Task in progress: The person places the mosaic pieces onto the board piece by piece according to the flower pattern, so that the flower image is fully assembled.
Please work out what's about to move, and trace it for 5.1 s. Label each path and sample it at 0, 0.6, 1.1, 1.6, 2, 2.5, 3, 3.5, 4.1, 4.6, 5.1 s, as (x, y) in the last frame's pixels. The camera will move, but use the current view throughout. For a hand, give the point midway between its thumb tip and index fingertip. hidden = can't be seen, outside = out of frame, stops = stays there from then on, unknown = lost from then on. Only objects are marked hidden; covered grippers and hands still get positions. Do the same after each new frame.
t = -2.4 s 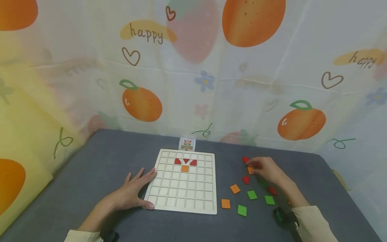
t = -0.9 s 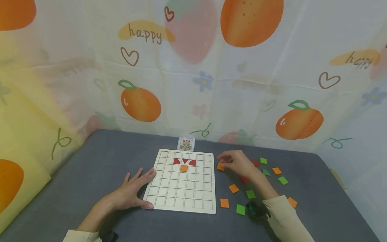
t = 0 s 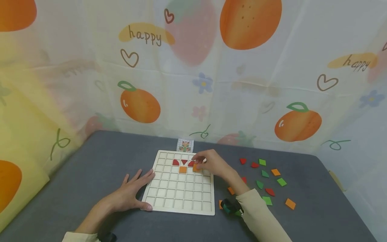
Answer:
orange square tile: (276, 172) (276, 172) (276, 172) (276, 172) (276, 172) (276, 172) (276, 172) (276, 172) (276, 174) (268, 170) (256, 168)
right hand: (191, 164) (185, 166) (185, 166) (188, 165) (203, 164) (234, 164) (256, 166) (269, 170) (271, 169) (263, 165) (251, 162)

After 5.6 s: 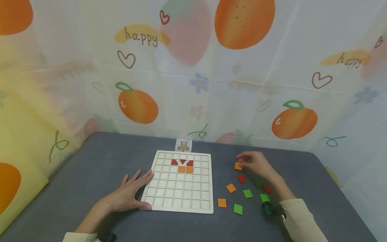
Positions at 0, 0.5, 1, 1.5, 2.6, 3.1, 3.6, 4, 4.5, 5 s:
orange square tile: (238, 166) (224, 166) (206, 163) (186, 165) (173, 169) stops
right hand: (234, 161) (220, 161) (201, 157) (183, 160) (169, 164) (169, 165) (169, 165) (170, 166) (183, 166) (199, 171)

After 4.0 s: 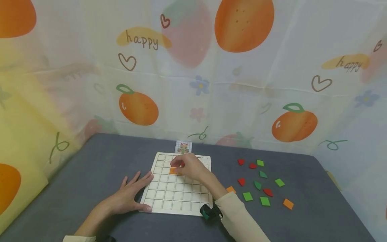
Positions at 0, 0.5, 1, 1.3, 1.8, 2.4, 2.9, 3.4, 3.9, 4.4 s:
orange square tile: (231, 190) (231, 190) (231, 190) (231, 190) (231, 190) (230, 190) (230, 189) (224, 182) (214, 180) (202, 178)
right hand: (170, 168) (183, 168) (198, 173) (208, 176) (223, 182) (225, 187) (226, 183) (220, 177) (209, 175) (197, 173)

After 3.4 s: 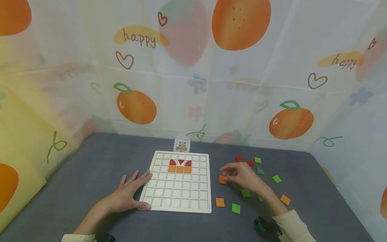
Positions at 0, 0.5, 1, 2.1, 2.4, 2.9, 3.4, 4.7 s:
orange square tile: (223, 179) (213, 177) (200, 175) (180, 175) stops
right hand: (218, 175) (208, 173) (195, 171) (176, 171) (175, 172) (175, 173) (174, 174) (199, 167)

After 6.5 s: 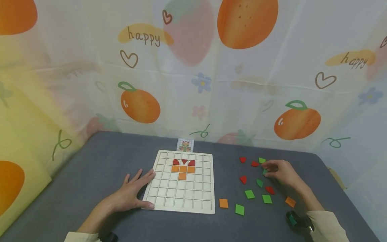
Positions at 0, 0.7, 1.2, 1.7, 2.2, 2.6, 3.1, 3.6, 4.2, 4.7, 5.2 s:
dark green quarter-circle tile: (265, 172) (264, 172) (250, 170) (236, 168) (226, 170) (215, 170) (199, 174) (190, 177) stops
right hand: (258, 171) (257, 168) (244, 166) (231, 166) (221, 168) (210, 169) (195, 171) (186, 174) stops

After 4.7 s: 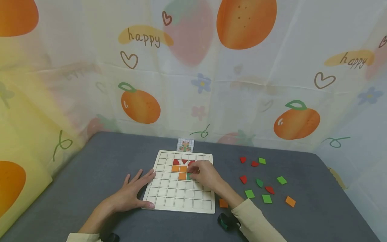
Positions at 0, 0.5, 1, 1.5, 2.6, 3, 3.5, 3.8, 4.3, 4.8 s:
dark green quarter-circle tile: (259, 183) (259, 183) hidden hidden (260, 183) (259, 182) (254, 179) (242, 174) (224, 171) (207, 167)
right hand: (185, 174) (188, 173) (215, 171) (243, 173) (253, 181) (252, 181) (248, 175) (235, 170) (217, 168) (200, 163)

